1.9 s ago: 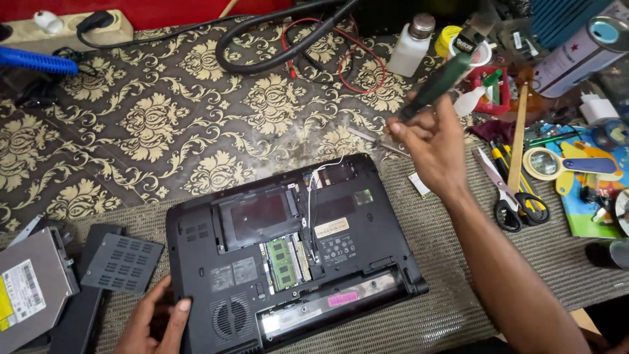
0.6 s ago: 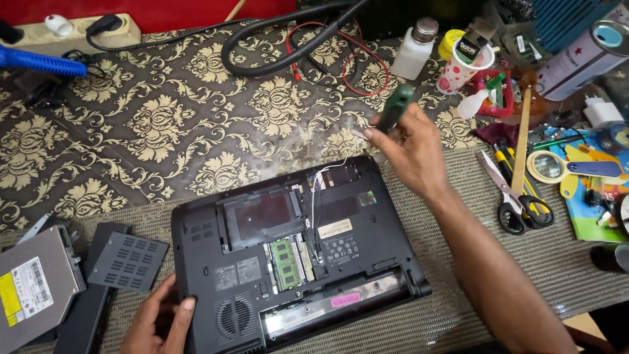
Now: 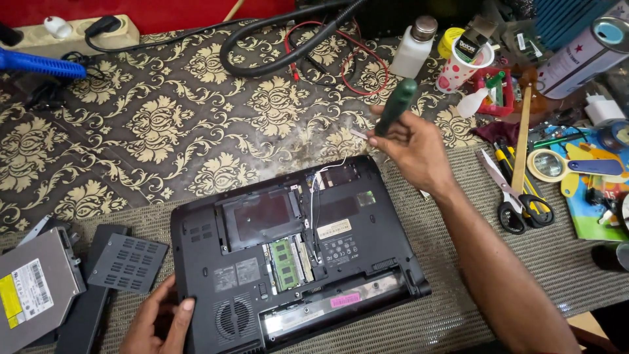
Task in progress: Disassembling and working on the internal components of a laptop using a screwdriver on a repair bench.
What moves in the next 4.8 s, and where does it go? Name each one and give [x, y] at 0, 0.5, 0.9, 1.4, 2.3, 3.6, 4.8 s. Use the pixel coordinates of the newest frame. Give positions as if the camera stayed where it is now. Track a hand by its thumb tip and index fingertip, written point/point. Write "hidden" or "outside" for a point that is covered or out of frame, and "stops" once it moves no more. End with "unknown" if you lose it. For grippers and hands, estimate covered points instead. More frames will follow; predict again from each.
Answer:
green-handled screwdriver: [390, 114] [383, 119] [405, 109] [357, 116] [322, 133] [315, 124] [315, 136]
right hand: [373, 142]/[371, 113] [371, 149]/[364, 122] [381, 132]/[395, 96] [336, 127]/[348, 95] [317, 111]/[323, 96] [301, 149]/[301, 115] [302, 162]/[305, 144]

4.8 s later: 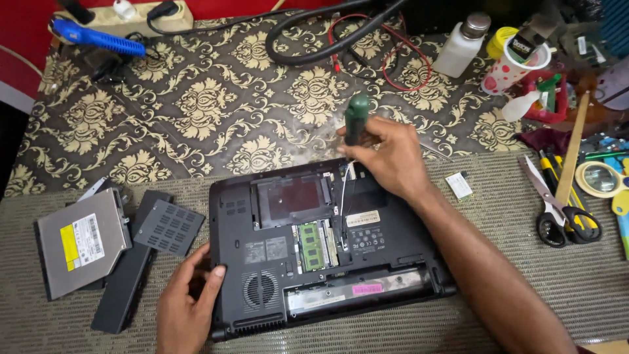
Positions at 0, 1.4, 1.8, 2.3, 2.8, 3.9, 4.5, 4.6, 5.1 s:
green-handled screwdriver: [355, 126] [355, 122] [360, 119] [365, 119] [366, 112] [354, 103] [327, 119] [322, 121] [371, 100]
left hand: [220, 268]/[207, 243] [221, 274]/[207, 245] [221, 273]/[207, 245] [217, 226]/[213, 196] [259, 170]/[266, 159] [272, 185]/[277, 173] [277, 187]/[275, 183] [277, 188]/[276, 184] [251, 174]/[249, 161]
right hand: [339, 150]/[343, 133] [354, 150]/[338, 125] [348, 149]/[339, 125] [347, 144]/[346, 133] [350, 144]/[347, 116] [327, 136]/[338, 101] [302, 152]/[336, 91] [300, 153]/[342, 92] [349, 125]/[418, 53]

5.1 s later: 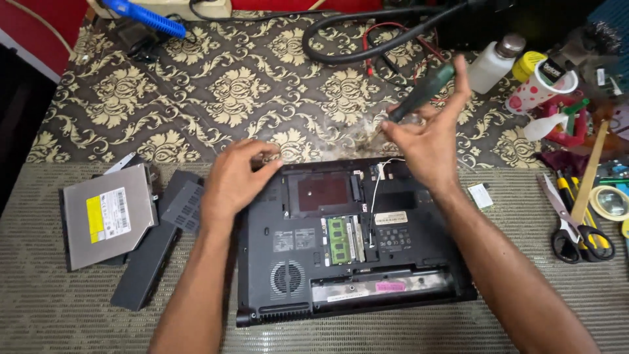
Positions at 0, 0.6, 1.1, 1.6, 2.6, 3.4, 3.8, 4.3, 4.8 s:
green-handled screwdriver: [413, 101] [373, 118] [363, 134] [367, 123] [362, 113] [365, 115] [354, 113] [375, 125] [368, 114]
left hand: [280, 163]/[277, 151] [275, 166]/[274, 163] [275, 166]/[273, 162] [276, 164]/[274, 160] [275, 168]/[275, 165] [273, 168]/[274, 166] [271, 167]/[272, 165] [272, 168]/[273, 166] [276, 168]/[278, 160]
right hand: [385, 124]/[469, 61] [366, 137]/[399, 78] [360, 116]/[365, 109] [379, 98]/[362, 84] [348, 143]/[343, 113] [351, 156]/[346, 123] [340, 158]/[343, 124] [342, 153]/[341, 134] [349, 145]/[349, 110]

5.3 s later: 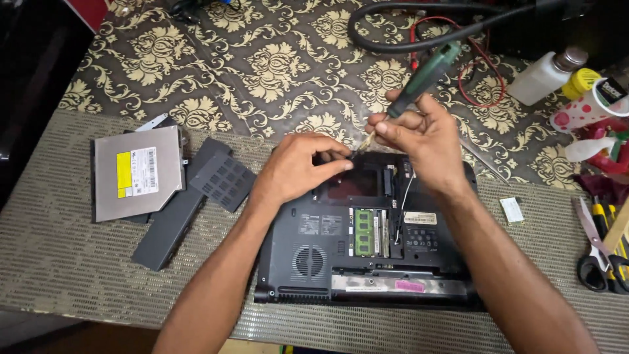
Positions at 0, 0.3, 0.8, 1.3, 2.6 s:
green-handled screwdriver: [410, 93] [402, 92] [373, 93] [355, 98] [337, 106]
left hand: [345, 170]/[348, 159] [332, 159]/[333, 155] [324, 146]/[321, 142] [301, 130]/[302, 128] [287, 128]/[289, 122]
right hand: [378, 126]/[389, 91] [366, 120]/[386, 87] [342, 120]/[361, 90] [334, 130]/[351, 96] [328, 137]/[319, 114]

